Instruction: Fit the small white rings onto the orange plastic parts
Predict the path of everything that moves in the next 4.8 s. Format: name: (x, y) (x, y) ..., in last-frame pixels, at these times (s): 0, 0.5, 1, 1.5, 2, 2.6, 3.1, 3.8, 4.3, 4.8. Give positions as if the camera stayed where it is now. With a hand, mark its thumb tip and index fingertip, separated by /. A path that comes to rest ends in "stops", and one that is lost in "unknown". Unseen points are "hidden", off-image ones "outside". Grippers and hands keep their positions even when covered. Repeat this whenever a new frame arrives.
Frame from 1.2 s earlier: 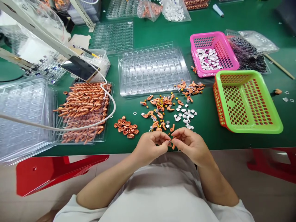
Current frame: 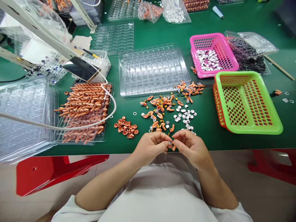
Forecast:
orange plastic earbud shell: (173, 146) (175, 142) (176, 144) (175, 142) (177, 142) (179, 147) (176, 147) (177, 148) (177, 142) (177, 141)
left hand: (172, 144)/(173, 143) (171, 143)/(176, 141) (170, 144)/(178, 142) (173, 145)/(175, 144) (170, 145)/(177, 141) (171, 146)/(176, 145) (177, 150)/(179, 148) (180, 150)/(177, 146) (176, 144)/(178, 142) (179, 143)/(182, 138)
right hand: (174, 141)/(173, 139) (175, 143)/(173, 140) (175, 144)/(173, 142) (173, 144)/(170, 141) (179, 146)/(178, 139) (183, 148)/(178, 143) (182, 150)/(177, 151) (181, 144)/(180, 138) (180, 147)/(180, 141) (182, 144)/(182, 141)

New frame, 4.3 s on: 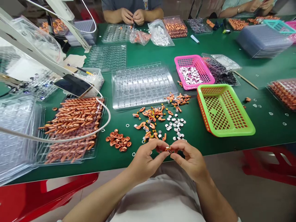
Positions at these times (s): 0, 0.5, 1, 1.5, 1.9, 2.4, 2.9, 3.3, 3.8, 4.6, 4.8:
orange plastic earbud shell: (168, 150) (169, 149) (167, 144) (162, 152) (163, 152) (168, 145) (171, 143) (171, 143) (170, 143) (170, 147) (169, 147)
left hand: (168, 151)/(169, 150) (170, 151)/(173, 146) (170, 146)/(170, 140) (164, 152)/(171, 149) (162, 152)/(170, 140) (169, 146)/(172, 143) (172, 144)/(172, 141) (171, 143)/(172, 140) (168, 146)/(171, 139) (169, 150)/(174, 145) (168, 149)/(173, 145)
right hand: (172, 154)/(172, 148) (174, 152)/(173, 148) (172, 156)/(169, 152) (170, 156)/(163, 153) (168, 153)/(163, 154) (173, 146)/(173, 149) (173, 147)/(172, 149) (173, 147)/(172, 148) (173, 146)/(172, 146) (171, 147)/(173, 149) (171, 147)/(171, 149)

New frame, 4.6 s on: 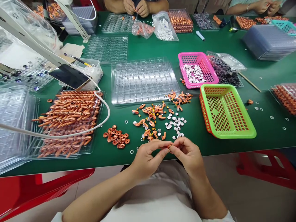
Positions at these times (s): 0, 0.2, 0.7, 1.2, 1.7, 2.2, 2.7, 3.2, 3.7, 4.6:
left hand: (169, 150)/(174, 145) (168, 149)/(172, 145) (165, 147)/(169, 145) (164, 147)/(168, 144) (167, 149)/(171, 147) (165, 147)/(170, 144) (163, 147)/(169, 144) (163, 148)/(169, 147) (164, 149)/(170, 147) (166, 144)/(169, 141)

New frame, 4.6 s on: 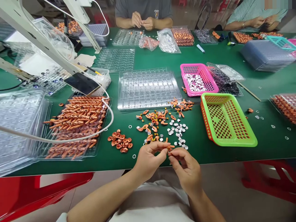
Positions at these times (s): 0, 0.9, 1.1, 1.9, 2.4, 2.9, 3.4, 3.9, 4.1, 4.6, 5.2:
orange plastic earbud shell: (170, 150) (171, 150) (172, 150) (171, 157) (171, 159) (171, 160) (171, 160) (171, 161) (171, 160) stops
left hand: (168, 150)/(171, 146) (167, 153)/(175, 147) (167, 155)/(175, 146) (171, 159)/(172, 157) (168, 162)/(174, 162) (167, 163)/(173, 161) (166, 163)/(172, 161) (166, 164)/(174, 162) (165, 162)/(173, 160) stops
right hand: (172, 158)/(171, 155) (174, 154)/(172, 152) (173, 154)/(172, 151) (175, 157)/(170, 155) (174, 162)/(172, 156) (174, 162)/(171, 157) (174, 162)/(171, 157) (173, 165)/(171, 159) (173, 163)/(171, 158) stops

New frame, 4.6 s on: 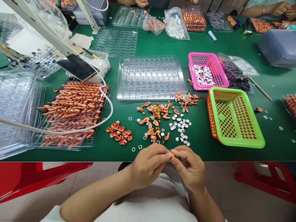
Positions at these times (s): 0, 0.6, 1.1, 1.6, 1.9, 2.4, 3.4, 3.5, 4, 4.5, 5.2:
orange plastic earbud shell: (173, 155) (173, 156) (173, 149) (170, 148) (170, 148) (171, 148) (173, 150) (173, 150) (173, 148) (172, 144) (171, 145)
left hand: (166, 159)/(175, 157) (165, 158)/(176, 157) (170, 152)/(175, 149) (173, 148)/(172, 146) (173, 147)/(171, 146) (174, 153)/(171, 149) (169, 153)/(173, 154) (170, 153)/(174, 153) (174, 152)/(174, 151) (177, 149)/(173, 147) (172, 145)/(170, 148)
right hand: (173, 159)/(172, 154) (174, 159)/(173, 154) (175, 153)/(173, 148) (174, 154)/(170, 146) (174, 154)/(170, 145) (175, 152)/(173, 149) (175, 155)/(175, 152) (175, 155)/(175, 152) (177, 153)/(173, 150) (177, 152)/(172, 148) (174, 152)/(170, 148)

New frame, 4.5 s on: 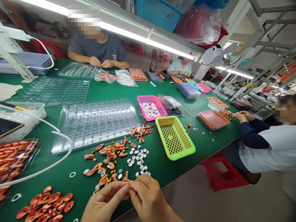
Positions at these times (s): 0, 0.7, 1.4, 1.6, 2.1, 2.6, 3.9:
orange plastic earbud shell: (128, 182) (127, 185) (125, 184) (125, 184) (125, 185) (125, 189) (129, 190)
left hand: (131, 185)/(130, 186) (128, 184)/(127, 189) (122, 184)/(121, 188) (122, 185)/(121, 188) (124, 186)/(124, 191) (125, 189)/(126, 189) (127, 200)/(126, 181)
right hand: (133, 189)/(128, 188) (131, 191)/(125, 188) (126, 193)/(124, 178) (126, 193)/(124, 178) (128, 194)/(125, 179) (128, 194)/(124, 179) (132, 195)/(126, 187)

